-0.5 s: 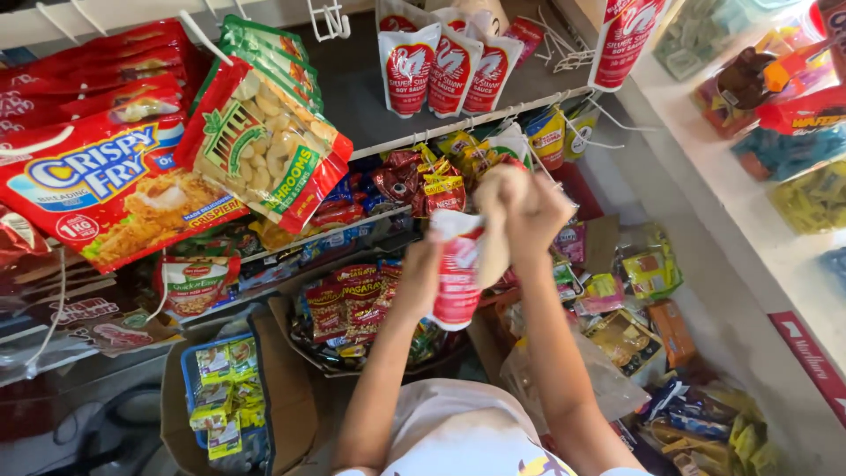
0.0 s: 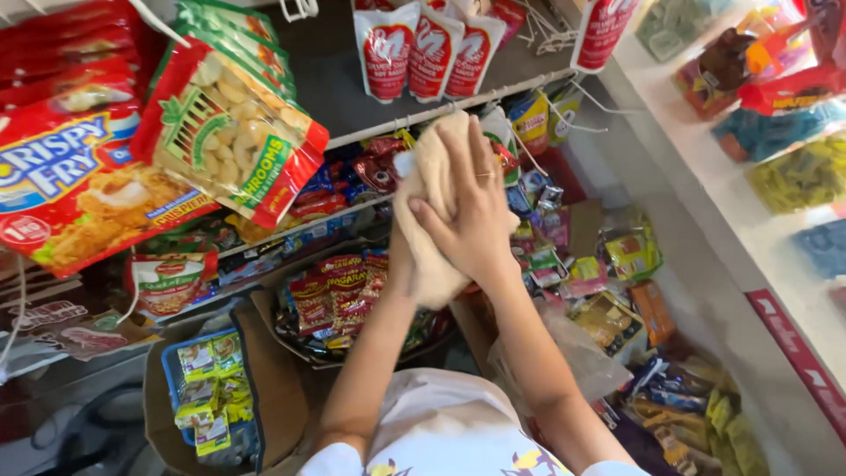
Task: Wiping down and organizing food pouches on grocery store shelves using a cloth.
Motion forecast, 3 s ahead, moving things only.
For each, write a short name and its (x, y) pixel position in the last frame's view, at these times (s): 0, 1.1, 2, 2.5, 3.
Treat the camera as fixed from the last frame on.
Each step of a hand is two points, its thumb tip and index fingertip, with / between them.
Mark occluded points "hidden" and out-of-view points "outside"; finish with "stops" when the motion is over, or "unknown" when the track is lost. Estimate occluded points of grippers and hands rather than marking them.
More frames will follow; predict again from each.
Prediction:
red and white soy sauce pouch: (404, 169) (424, 193) (418, 190) (444, 218) (459, 283)
beige cloth: (436, 212) (476, 192) (472, 229) (532, 193) (484, 212)
left hand: (420, 184)/(437, 159) (409, 169)/(421, 158) (425, 182)/(435, 175) (441, 204)/(456, 197) (464, 244)/(466, 217)
right hand: (414, 202)/(444, 129) (465, 189)/(473, 160) (462, 224)/(464, 171) (560, 161)/(523, 147) (465, 195)/(481, 172)

